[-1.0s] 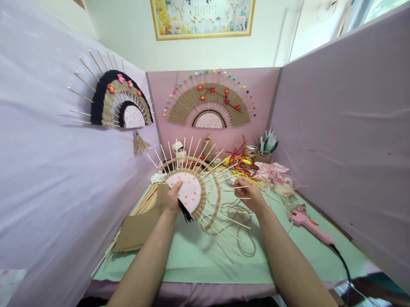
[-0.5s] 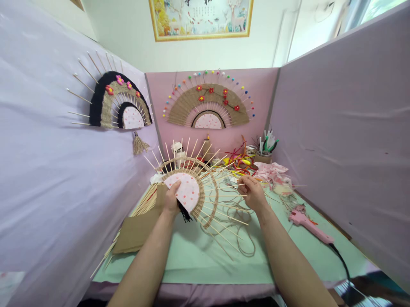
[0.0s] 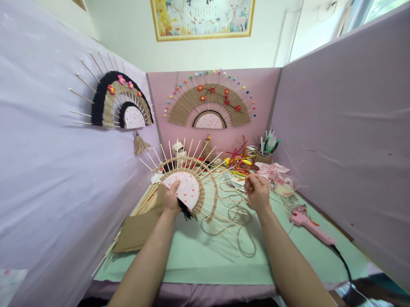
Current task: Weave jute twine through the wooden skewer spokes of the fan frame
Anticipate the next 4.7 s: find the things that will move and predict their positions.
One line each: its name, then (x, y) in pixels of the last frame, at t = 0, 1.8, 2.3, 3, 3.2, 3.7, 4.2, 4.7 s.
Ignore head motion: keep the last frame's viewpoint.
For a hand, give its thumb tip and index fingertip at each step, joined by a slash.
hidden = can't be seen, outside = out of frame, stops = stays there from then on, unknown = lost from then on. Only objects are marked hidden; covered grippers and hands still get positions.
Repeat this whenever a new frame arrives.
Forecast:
fan frame with wooden skewer spokes: (190, 187) (206, 169) (206, 168) (194, 173) (193, 175) (191, 174) (190, 173) (195, 173)
left hand: (180, 180)/(180, 178) (200, 171)/(202, 170) (206, 176)/(207, 172) (194, 182)/(195, 178) (193, 182)/(194, 179) (191, 182)/(192, 179) (190, 181)/(192, 177) (195, 181)/(197, 175)

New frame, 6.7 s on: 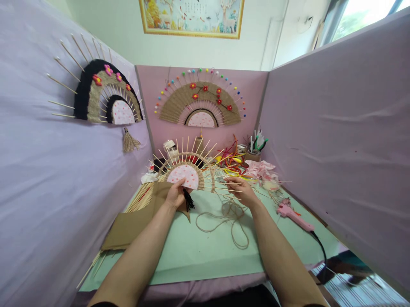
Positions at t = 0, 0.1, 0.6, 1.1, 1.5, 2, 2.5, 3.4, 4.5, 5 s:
fan frame with wooden skewer spokes: (186, 171) (184, 171) (181, 171) (179, 168) (184, 169) (189, 172) (199, 166) (183, 170) (178, 169) (175, 169)
jute twine strand: (231, 211) (231, 211) (233, 210) (232, 210) (230, 217) (228, 219) (226, 219) (226, 220) (233, 210) (231, 211)
left hand: (185, 179)/(186, 173) (185, 179)/(185, 173) (182, 177)/(183, 172) (181, 176)/(180, 171) (185, 177)/(185, 171) (190, 179)/(190, 175) (197, 181)/(193, 176) (203, 176)/(209, 171) (198, 176)/(203, 169) (195, 174)/(199, 168)
right hand: (229, 182)/(227, 180) (232, 183)/(228, 180) (237, 179)/(237, 179) (234, 180)/(232, 180) (214, 193)/(209, 194) (214, 186)/(212, 177) (220, 181)/(221, 177) (212, 187)/(213, 183) (243, 176)/(245, 177) (230, 188)/(233, 187)

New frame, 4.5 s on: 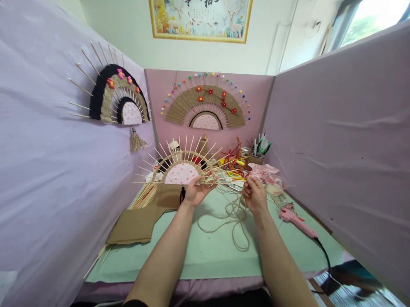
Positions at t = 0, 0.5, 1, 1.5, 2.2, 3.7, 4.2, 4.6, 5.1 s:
fan frame with wooden skewer spokes: (183, 169) (180, 169) (185, 171) (192, 170) (186, 169) (206, 171) (206, 172) (197, 167) (190, 165)
jute twine strand: (235, 211) (233, 212) (230, 221) (234, 215) (234, 212) (235, 219) (236, 219) (235, 214) (237, 210)
left hand: (201, 177)/(207, 170) (199, 175)/(203, 169) (203, 176)/(208, 170) (208, 179)/(215, 175) (204, 179)/(211, 173) (218, 189)/(229, 185) (218, 190)/(228, 184) (212, 185)/(222, 180) (207, 182)/(215, 177)
right hand: (246, 178)/(248, 179) (232, 190)/(236, 189) (214, 204)/(211, 208) (232, 182)/(231, 188) (239, 182)/(241, 188) (243, 182)/(245, 180) (244, 181)/(246, 179) (243, 181)/(244, 182) (255, 180)/(255, 185)

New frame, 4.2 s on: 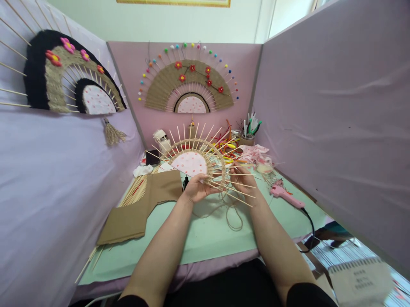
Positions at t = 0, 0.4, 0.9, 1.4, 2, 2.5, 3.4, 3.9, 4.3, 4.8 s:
fan frame with wooden skewer spokes: (193, 160) (183, 156) (175, 155) (193, 158) (195, 157) (194, 157) (190, 156) (189, 158) (204, 163) (199, 162)
jute twine strand: (227, 203) (227, 198) (227, 194) (228, 204) (228, 205) (228, 205) (231, 197) (230, 196) (229, 207) (229, 206)
left hand: (208, 177)/(218, 170) (201, 173)/(212, 167) (195, 171)/(204, 164) (205, 178)/(215, 170) (203, 180)/(214, 168) (202, 180)/(213, 166) (193, 179)/(206, 165) (189, 178)/(203, 163) (202, 186)/(219, 173) (198, 186)/(213, 166)
right hand: (234, 165)/(236, 163) (233, 165)/(234, 166) (244, 163)/(245, 168) (235, 164)/(236, 164) (235, 164)/(236, 163) (236, 163)/(236, 164) (245, 160)/(246, 161) (231, 166)/(230, 168) stops

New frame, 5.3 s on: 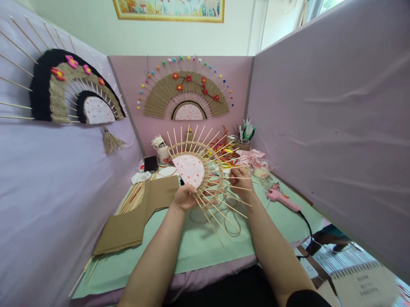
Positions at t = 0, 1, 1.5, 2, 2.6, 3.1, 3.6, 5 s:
fan frame with wooden skewer spokes: (197, 167) (194, 167) (195, 168) (210, 178) (207, 177) (210, 167) (194, 167) (185, 167)
jute twine strand: (227, 210) (230, 199) (230, 201) (231, 216) (231, 214) (228, 213) (227, 206) (226, 199)
left hand: (196, 192)/(210, 173) (189, 189)/(205, 173) (188, 190)/(206, 175) (200, 202)/(222, 189) (198, 198)/(217, 189) (201, 185)/(204, 172) (179, 176)/(183, 171) (171, 174)/(180, 173)
right hand: (231, 168)/(234, 173) (246, 165)/(246, 169) (241, 165)/(241, 171) (231, 168)/(232, 172) (235, 166)/(235, 170) (237, 166)/(237, 167) (224, 171)/(225, 178) (229, 169)/(230, 172)

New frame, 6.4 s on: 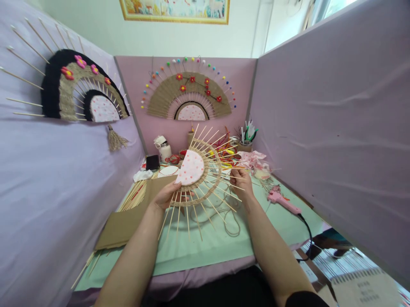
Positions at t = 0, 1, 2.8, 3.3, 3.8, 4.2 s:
fan frame with wooden skewer spokes: (198, 171) (192, 171) hidden hidden (186, 174) (206, 186)
jute twine strand: (227, 206) (229, 202) (228, 199) (229, 196) (232, 195) (236, 211)
right hand: (232, 168)/(234, 173) (242, 167)/(242, 165) (233, 168)/(233, 170) (236, 167)/(235, 169) (238, 166)/(237, 169) (230, 169)/(230, 172)

